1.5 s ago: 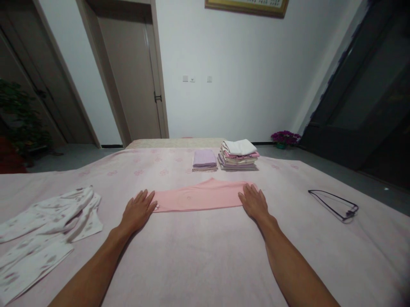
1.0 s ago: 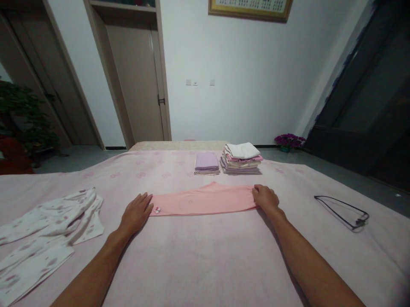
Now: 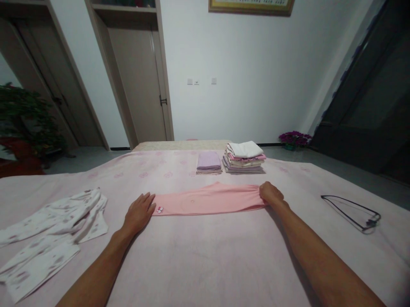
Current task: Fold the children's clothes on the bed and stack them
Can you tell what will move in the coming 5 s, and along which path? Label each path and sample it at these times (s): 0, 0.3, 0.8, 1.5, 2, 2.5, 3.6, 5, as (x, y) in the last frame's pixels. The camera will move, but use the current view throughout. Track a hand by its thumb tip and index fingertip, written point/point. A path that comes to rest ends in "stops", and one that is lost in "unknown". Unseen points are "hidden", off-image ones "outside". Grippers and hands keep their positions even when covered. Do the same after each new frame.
left hand: (153, 205)/(154, 196) (138, 197)/(140, 191) (142, 200)/(138, 203) (144, 202)/(141, 204) (140, 198)/(137, 205) (139, 195)/(136, 201) (163, 207)/(163, 195) (143, 199)/(140, 204)
right hand: (263, 187)/(262, 190) (259, 185)/(260, 181) (242, 189)/(240, 184) (229, 198)/(225, 194) (229, 199)/(225, 194) (229, 199)/(225, 194) (223, 204)/(223, 193) (246, 196)/(242, 190)

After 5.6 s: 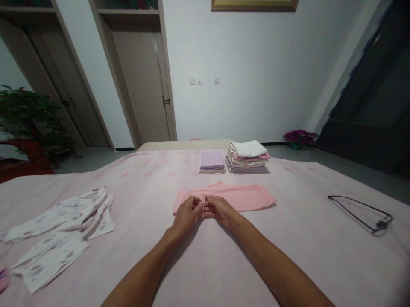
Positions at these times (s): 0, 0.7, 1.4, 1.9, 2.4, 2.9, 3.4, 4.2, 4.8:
pink children's pants: (221, 193) (223, 195) (224, 195) (224, 196) (229, 197) (226, 194) (235, 195) (237, 199) (236, 199)
left hand: (202, 203)/(201, 204) (199, 208)/(199, 209) (202, 208)/(201, 208) (203, 206)/(204, 204) (196, 200)/(196, 193) (190, 199)/(192, 193) (211, 220)/(217, 204) (213, 220)/(217, 212) (207, 190)/(204, 196)
right hand: (203, 201)/(199, 202) (203, 207)/(198, 203) (204, 206)/(201, 201) (202, 203)/(202, 200) (206, 202)/(203, 195) (236, 181)/(231, 172) (259, 182)/(256, 173) (265, 194)/(261, 188) (261, 193)/(268, 192)

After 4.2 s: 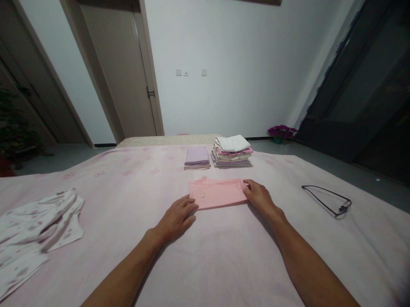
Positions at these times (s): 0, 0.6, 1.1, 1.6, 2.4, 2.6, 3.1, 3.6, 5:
pink children's pants: (219, 194) (219, 194) (213, 191) (195, 198) (194, 198) (193, 198) (189, 198) (185, 198) (204, 194)
left hand: (193, 217)/(199, 208) (189, 186)/(187, 192) (186, 179)/(184, 182) (172, 190)/(174, 186) (183, 193)/(183, 183) (178, 195)/(177, 185) (171, 196)/(168, 184) (161, 193)/(156, 200) (197, 187)/(200, 184)
right hand: (246, 187)/(243, 181) (243, 186)/(249, 184) (236, 181)/(239, 180) (218, 187)/(218, 178) (207, 194)/(209, 183) (207, 194)/(209, 183) (209, 194)/(210, 183) (194, 201)/(192, 188) (209, 192)/(204, 187)

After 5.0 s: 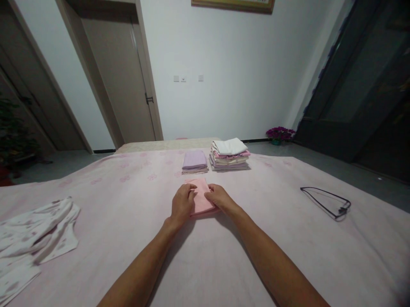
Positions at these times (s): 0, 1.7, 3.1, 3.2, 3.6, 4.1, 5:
pink children's pants: (201, 199) (205, 194) (191, 153) stops
left hand: (193, 191)/(196, 189) (209, 207)/(207, 196) (164, 198)/(166, 191) stops

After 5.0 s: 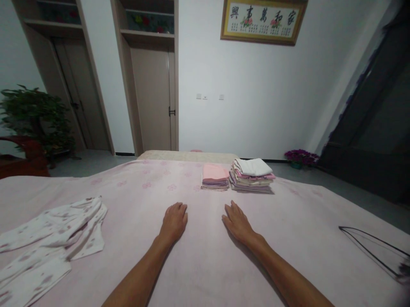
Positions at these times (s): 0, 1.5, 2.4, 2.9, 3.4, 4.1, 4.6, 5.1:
white patterned children's pants: (54, 240) hidden (178, 227) (180, 229) (188, 229) (201, 229) (206, 235) (209, 232)
right hand: (225, 217)/(227, 207) (229, 223)/(226, 215) (229, 224)/(224, 219) (209, 217)/(205, 211) (218, 226)/(212, 216) (235, 197)/(233, 203) (233, 210)/(236, 210) (237, 200)/(238, 202)

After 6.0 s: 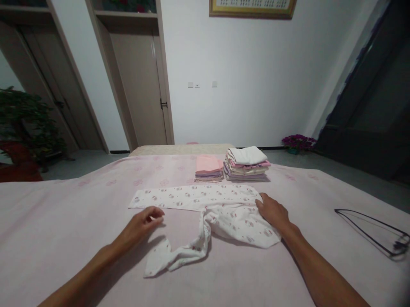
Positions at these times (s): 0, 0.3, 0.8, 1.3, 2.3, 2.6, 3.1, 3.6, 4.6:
white patterned children's pants: (211, 213) (211, 216) (209, 223) (208, 223) (207, 229) (212, 226) (217, 229) (213, 227) (216, 226)
left hand: (159, 221)/(161, 216) (155, 259)/(159, 254) (121, 257)/(116, 266) (123, 249)/(128, 241) (115, 253)/(118, 244) (160, 225)/(166, 220) (170, 206)/(172, 208) (142, 194)/(136, 193) (152, 188)/(150, 183)
right hand: (258, 201)/(259, 198) (258, 200)/(259, 197) (257, 200)/(259, 199) (263, 207)/(265, 200) (256, 227)/(251, 221) (241, 263)/(231, 262) (256, 262)/(241, 260) unknown

